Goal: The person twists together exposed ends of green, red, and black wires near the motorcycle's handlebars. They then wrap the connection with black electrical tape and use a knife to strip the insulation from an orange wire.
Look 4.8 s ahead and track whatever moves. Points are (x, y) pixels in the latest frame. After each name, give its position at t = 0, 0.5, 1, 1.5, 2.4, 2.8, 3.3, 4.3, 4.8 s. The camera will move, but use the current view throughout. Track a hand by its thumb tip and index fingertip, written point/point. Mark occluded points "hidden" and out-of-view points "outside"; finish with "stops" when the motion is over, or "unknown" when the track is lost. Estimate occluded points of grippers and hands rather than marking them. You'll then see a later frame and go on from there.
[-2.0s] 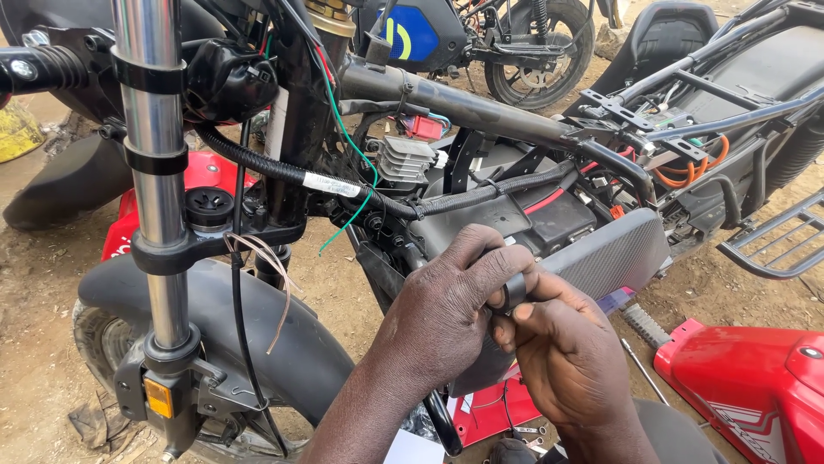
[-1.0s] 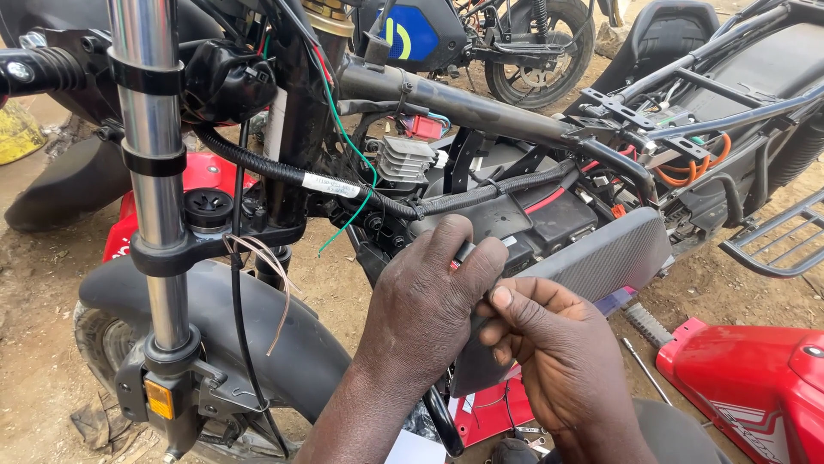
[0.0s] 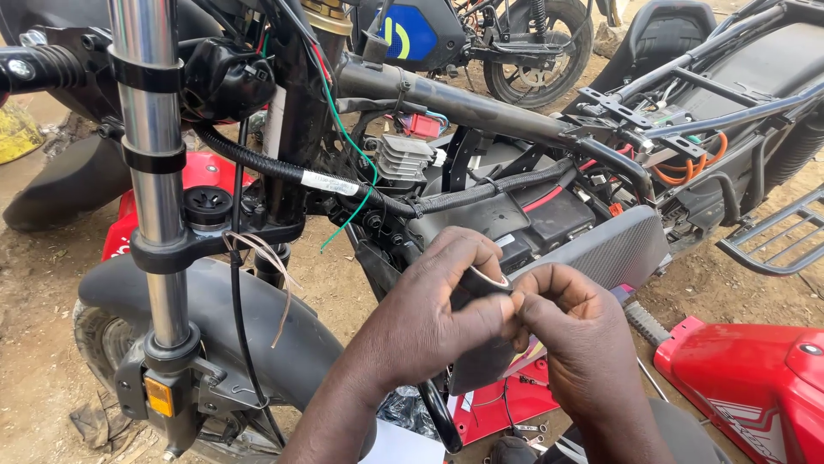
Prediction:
roll of black electrical tape: (479, 286) (469, 276) (474, 298) (456, 349) (572, 425) (561, 454) (502, 414) (502, 422) (515, 316)
scissors with dark handles: hidden hidden hidden hidden outside outside outside (590, 458) outside
left hand: (505, 303)/(491, 288) (491, 279)/(487, 276) (486, 308)/(456, 322) (444, 367)/(504, 340) (575, 442)/(581, 394) outside/(591, 448) (507, 426)/(533, 374) (507, 445)/(545, 402) (520, 331)/(556, 291)
right hand: (513, 299)/(513, 307) (501, 284)/(495, 293) (526, 299)/(530, 308) (615, 277)/(613, 285) (592, 376)/(602, 374) (583, 392)/(594, 401) outside outside outside

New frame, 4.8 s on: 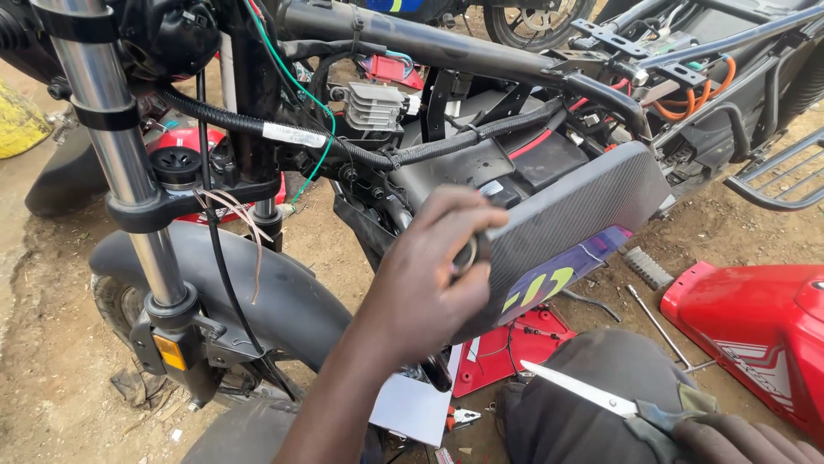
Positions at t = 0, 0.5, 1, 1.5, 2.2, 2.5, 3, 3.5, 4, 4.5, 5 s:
roll of black electrical tape: (466, 253) (465, 215) (463, 185) (462, 161) stops
scissors with dark handles: (628, 409) (586, 382) (617, 387) (617, 387) hidden hidden hidden hidden hidden hidden hidden
short strip of black tape: (497, 217) (513, 199) (531, 179) (371, 199) (328, 77) (309, 25) (265, 12) (258, 18) (237, 6) (248, 28) (232, 43)
bunch of green, red and black wires: (268, 44) (268, 44) (268, 44) (268, 44) (268, 44) (272, 34) (243, 26) (246, 31) (244, 35) (260, 35) (260, 32)
left hand: (474, 267)/(509, 226) (500, 180)/(529, 176) (489, 198)/(515, 204) (344, 224)/(317, 250) (251, 114)/(251, 90) (264, 45)/(220, 20) (182, 68)/(201, 50) (214, 41)/(209, 31) (214, 53)/(213, 37) (216, 48)/(217, 37) (202, 60)/(204, 29)
right hand: (666, 456)/(671, 427) (571, 392)/(572, 363) (572, 318)/(565, 283) (415, 192)/(425, 196) (369, 142)/(372, 130) (325, 28)/(333, 33) (281, 17)/(285, 19) (278, 24)/(271, 18) (253, 17)/(255, 14) (267, 31)/(265, 31) (252, 34)/(247, 35)

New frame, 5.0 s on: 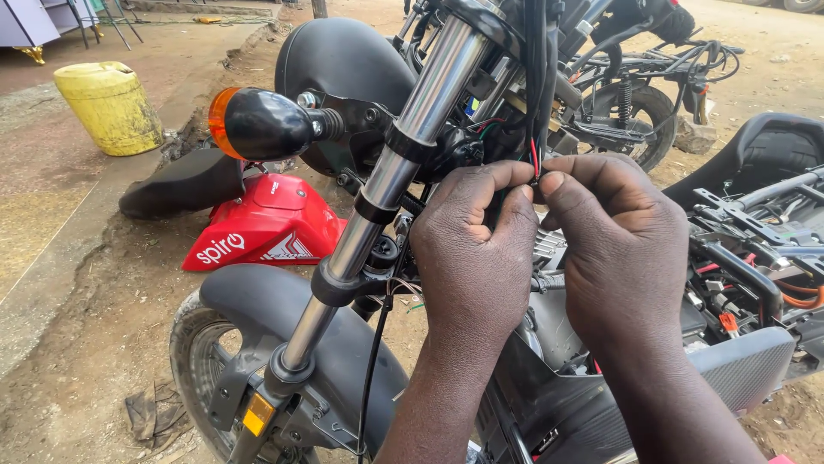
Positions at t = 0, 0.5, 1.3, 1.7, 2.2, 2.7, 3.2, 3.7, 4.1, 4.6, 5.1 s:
short strip of black tape: (538, 183) (529, 187) (543, 186) (544, 195) (538, 178) (534, 177) hidden hidden hidden (545, 179) (564, 174)
left hand: (514, 192)/(531, 171) (502, 181)/(521, 160) (525, 188)/(531, 184) (512, 207)/(538, 177) (527, 186)/(528, 175) (513, 188)/(533, 172) (517, 199)/(529, 177) (536, 184)/(539, 167) (528, 177)/(540, 161) (515, 189)/(540, 189) (520, 189)/(546, 183)
right hand: (550, 178)/(540, 175) (537, 180)/(553, 180) (537, 189)/(549, 177) (554, 232)/(539, 176) (559, 193)/(545, 176) (526, 179)/(544, 179) (554, 172)/(558, 181) (573, 216)/(548, 187) (550, 251)/(537, 170) (553, 188)/(553, 171) (563, 185)/(563, 163)

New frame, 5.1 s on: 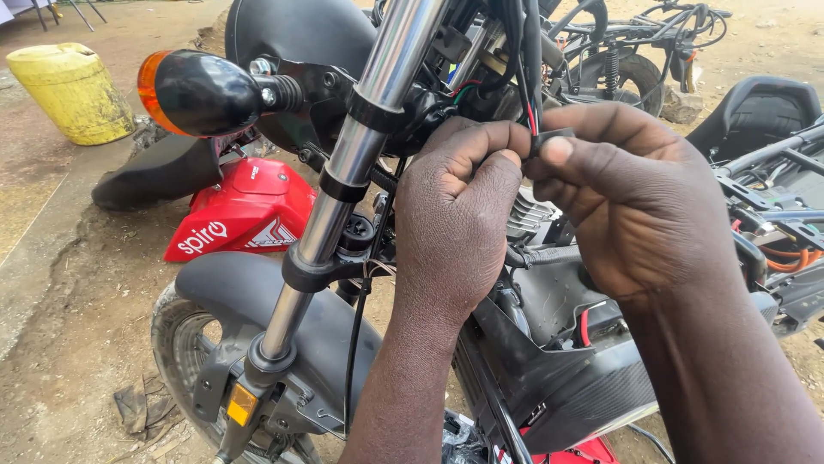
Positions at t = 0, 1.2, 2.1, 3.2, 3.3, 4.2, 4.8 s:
short strip of black tape: (551, 140) (542, 144) (538, 144) (551, 150) (550, 150) (540, 153) (546, 137)
left hand: (504, 159)/(532, 151) (525, 147)/(549, 129) (535, 157)/(533, 129) (536, 151)/(545, 147) (537, 149)/(541, 147) (517, 158)/(533, 146) (509, 163)/(540, 120)
right hand: (550, 152)/(550, 129) (539, 143)/(553, 148) (569, 190)/(543, 168) (535, 157)/(567, 166) (541, 155)/(567, 171) (553, 162)/(560, 151) (560, 139)/(563, 153)

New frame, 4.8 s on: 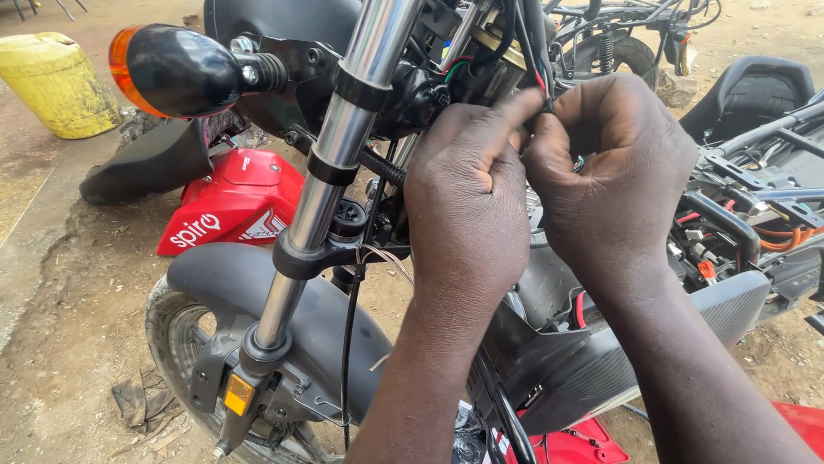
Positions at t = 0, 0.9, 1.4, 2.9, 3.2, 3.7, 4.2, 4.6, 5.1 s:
short strip of black tape: (543, 113) (542, 126) (542, 130) (526, 121) hidden hidden hidden hidden hidden
bunch of green, red and black wires: (543, 95) (538, 110) (542, 107) (525, 109) (539, 107) (534, 107) (530, 102) (521, 105) (513, 107)
left hand: (505, 141)/(538, 94) (526, 139)/(535, 121) (516, 148)/(538, 124) (496, 140)/(520, 122) (515, 159)/(507, 114) (518, 157)/(514, 114) (486, 161)/(490, 140) (534, 123)/(529, 104) (508, 131)/(515, 106)
right hand: (558, 116)/(562, 130) (536, 143)/(563, 113) (554, 138)/(564, 137) (519, 134)/(539, 139) (558, 121)/(559, 121) (536, 128)/(560, 129) (538, 127)/(542, 139) (559, 124)/(568, 97) (543, 96)/(526, 110)

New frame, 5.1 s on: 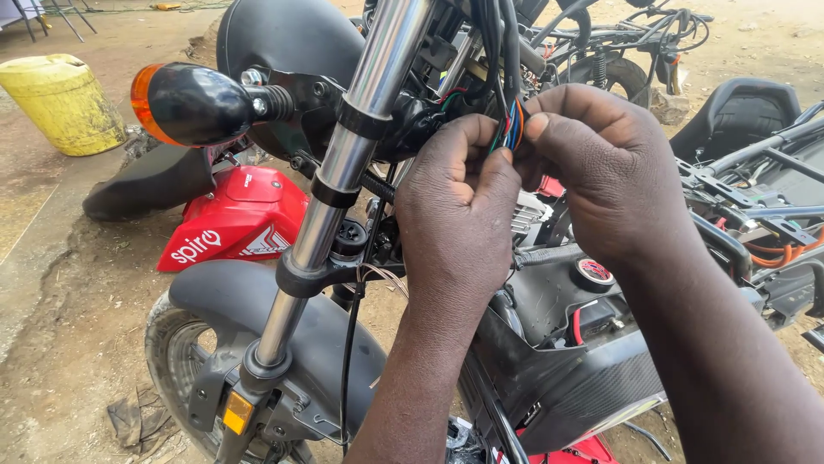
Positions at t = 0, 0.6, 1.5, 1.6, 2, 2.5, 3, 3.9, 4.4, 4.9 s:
orange wire: (521, 113) (516, 122) (521, 110) (519, 110) (528, 112) (523, 118) (521, 118) (520, 129) (495, 131) (496, 137)
left hand: (499, 156)/(505, 133) (502, 154)/(511, 128) (492, 147)/(503, 130) (490, 148)/(501, 127) (507, 154)/(513, 129) (500, 140)/(502, 134) (526, 158)/(498, 137) (527, 149)/(523, 137) (501, 161)/(506, 147) (498, 169)/(501, 150)
right hand: (530, 124)/(515, 136) (516, 131)/(533, 124) (531, 125)/(530, 131) (528, 131)/(524, 135) (525, 142)/(525, 141) (537, 145)/(528, 140) (539, 139)/(535, 138) (728, 381)/(693, 359) unknown

